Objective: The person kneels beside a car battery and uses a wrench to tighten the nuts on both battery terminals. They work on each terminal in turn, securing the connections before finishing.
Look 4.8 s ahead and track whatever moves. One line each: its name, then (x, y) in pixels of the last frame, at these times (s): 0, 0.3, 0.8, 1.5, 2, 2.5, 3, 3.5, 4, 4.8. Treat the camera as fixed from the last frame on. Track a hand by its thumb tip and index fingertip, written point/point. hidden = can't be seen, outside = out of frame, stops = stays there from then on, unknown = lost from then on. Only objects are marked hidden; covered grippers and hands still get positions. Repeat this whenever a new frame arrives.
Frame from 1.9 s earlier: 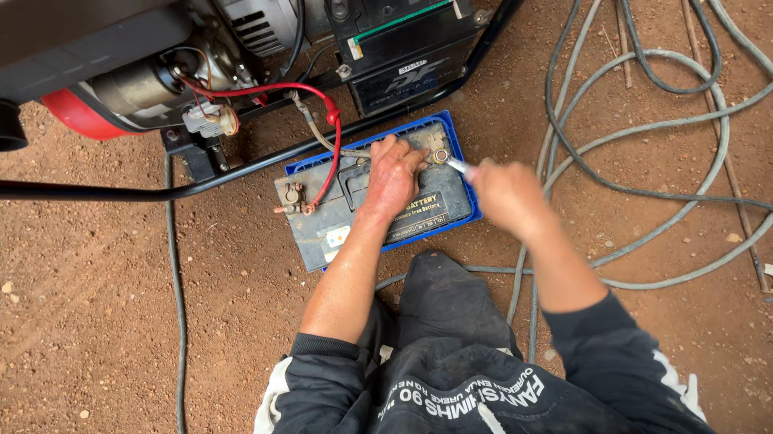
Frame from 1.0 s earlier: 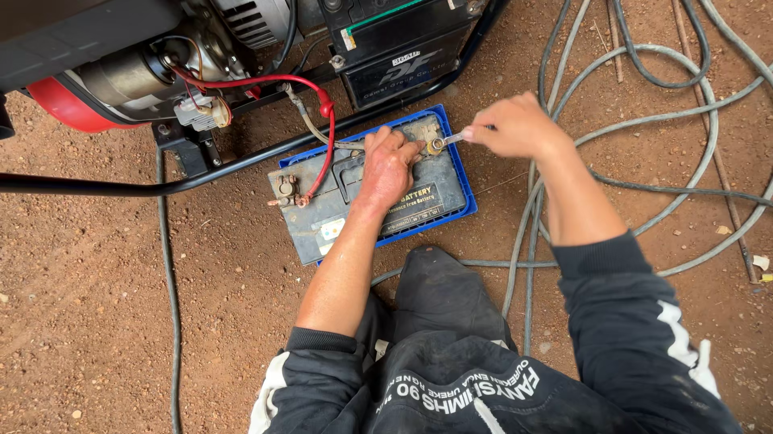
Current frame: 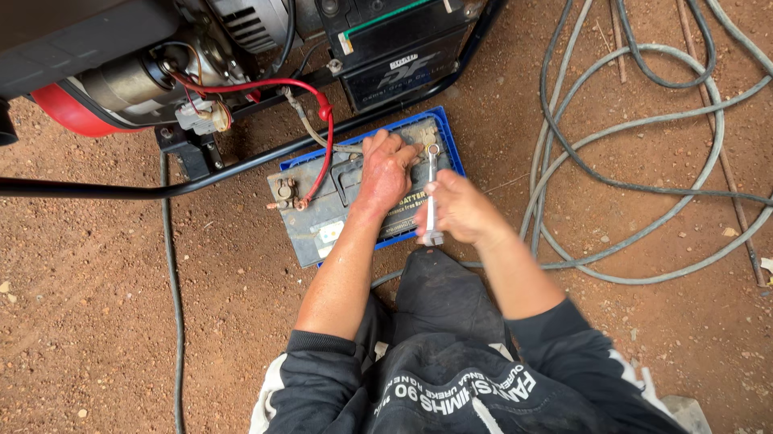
silver combination wrench: (431, 197) (428, 190) (474, 142) (454, 181) (462, 170) (465, 121) (439, 195) (472, 157) (467, 129) (461, 169)
right hand: (427, 182)/(424, 185) (427, 183)/(425, 186) (452, 146)/(478, 148) (448, 178)/(447, 184) (452, 162)/(449, 168) (443, 141)/(456, 137) (433, 173)/(426, 189) (452, 149)/(464, 159) (445, 140)/(461, 140) (453, 155)/(450, 165)

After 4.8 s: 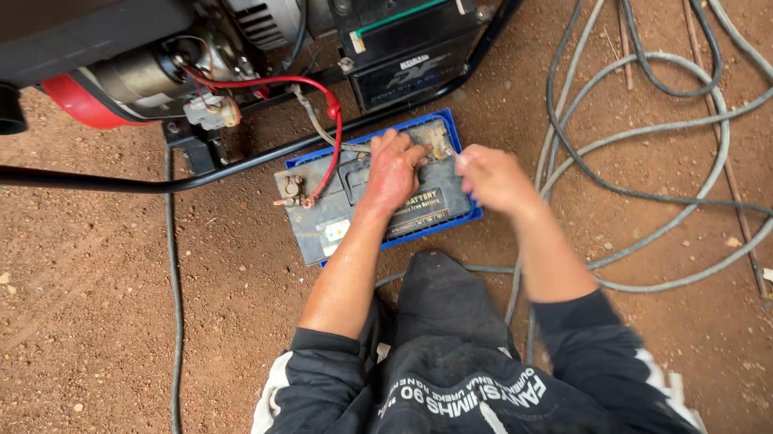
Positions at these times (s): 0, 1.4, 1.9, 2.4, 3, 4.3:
silver combination wrench: (469, 171) (431, 195) (482, 143) (475, 115) (444, 196) (477, 162)
right hand: (461, 157)/(458, 168) (433, 173)/(422, 185) (452, 147)/(471, 152) (443, 144)/(460, 137) (442, 170)/(429, 176) (451, 148)/(463, 168)

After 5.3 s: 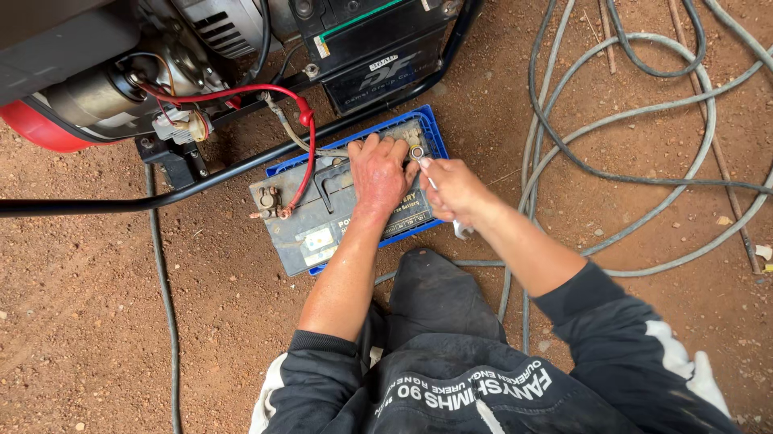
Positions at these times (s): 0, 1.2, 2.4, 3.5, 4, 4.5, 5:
silver combination wrench: (438, 193) (451, 114) (460, 139) (460, 140) (463, 142) stops
left hand: (416, 166)/(403, 156) (425, 168)/(403, 150) (426, 155)/(403, 155) (420, 144)/(408, 151) (431, 161)/(408, 153) stops
right hand: (422, 161)/(422, 185) (425, 141)/(441, 139) (439, 139)/(468, 135) (443, 147)/(477, 140) (444, 150)/(480, 143) (445, 151)/(482, 149) (444, 151)/(483, 152)

